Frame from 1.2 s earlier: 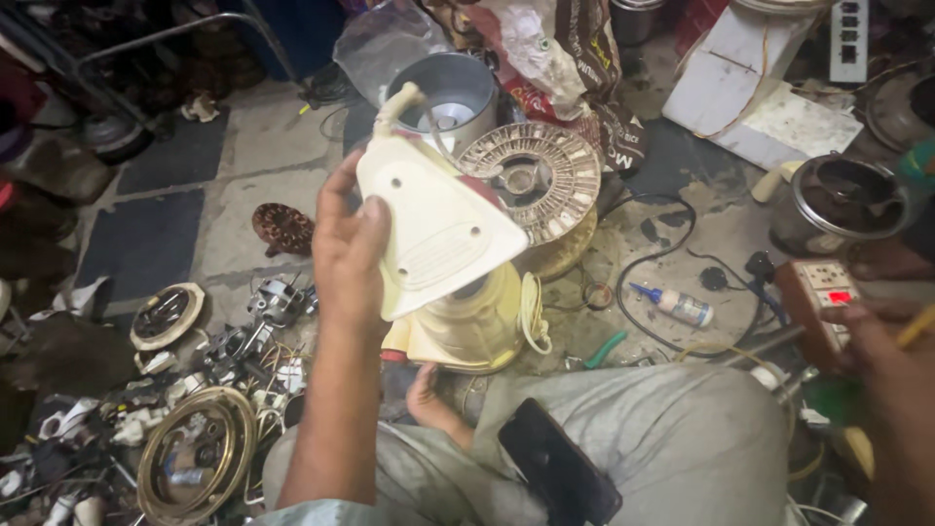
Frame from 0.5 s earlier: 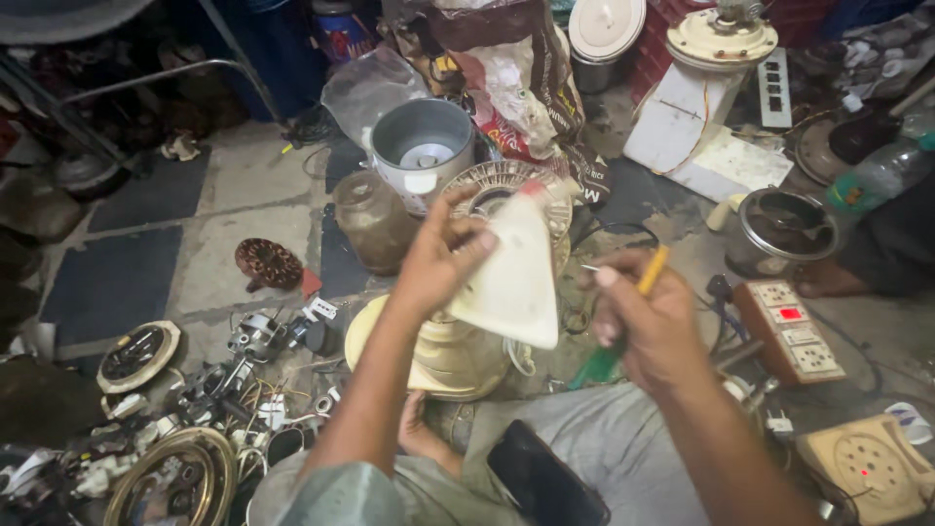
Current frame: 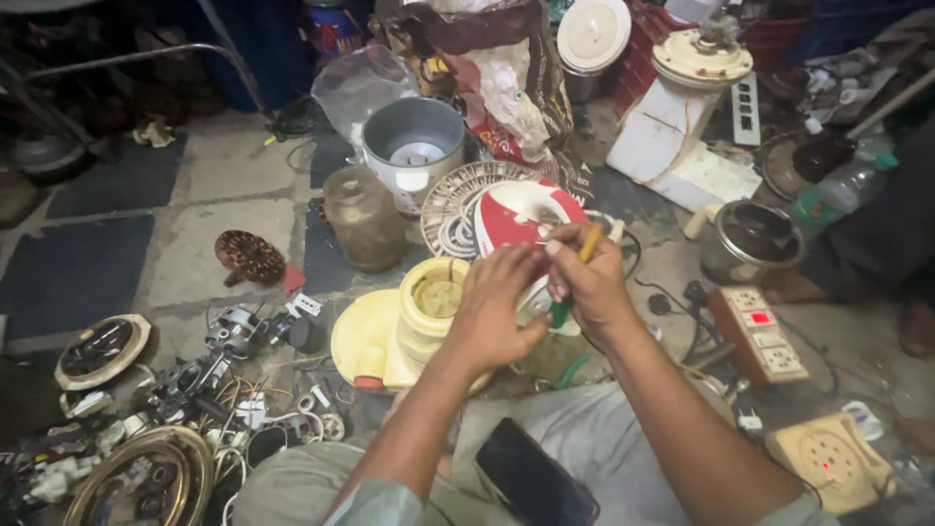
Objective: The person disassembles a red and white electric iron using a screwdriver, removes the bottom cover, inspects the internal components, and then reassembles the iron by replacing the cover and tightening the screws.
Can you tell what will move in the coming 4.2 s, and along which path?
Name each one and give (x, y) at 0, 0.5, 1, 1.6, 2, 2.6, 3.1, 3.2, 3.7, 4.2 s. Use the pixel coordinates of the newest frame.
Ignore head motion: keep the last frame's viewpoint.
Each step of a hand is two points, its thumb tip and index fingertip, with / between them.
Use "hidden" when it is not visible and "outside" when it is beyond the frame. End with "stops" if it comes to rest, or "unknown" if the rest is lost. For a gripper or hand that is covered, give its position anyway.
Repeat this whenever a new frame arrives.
red and white electric iron: (526, 226) (506, 209) (507, 207) (507, 207) (507, 207) (519, 224) (520, 217) (520, 218) (537, 215) (531, 215)
green and yellow screwdriver: (583, 257) (578, 242) (567, 248) (567, 236) (570, 234) (571, 225) (556, 173) (553, 172) (656, 218) (648, 286)
small metal screw: (541, 244) (535, 222) (523, 236) (519, 227) (524, 224) (495, 209) (464, 192) (457, 188) hidden hidden
left hand: (545, 318)/(535, 265) (507, 265)/(498, 227) (519, 240)/(517, 240) (479, 232)/(485, 224) (520, 221)/(520, 222) (520, 197)/(510, 202) (474, 164)/(466, 178) (486, 172)/(475, 181) (552, 196)/(547, 189) (531, 193)/(533, 178)
right hand: (556, 248)/(555, 241) (545, 229)/(542, 225) (536, 241)/(529, 245) (535, 233)/(529, 225) (537, 233)/(537, 228) (543, 215)/(543, 217) (520, 168)/(526, 180) (520, 169)/(527, 185) (633, 225)/(640, 198) (657, 327)/(668, 296)

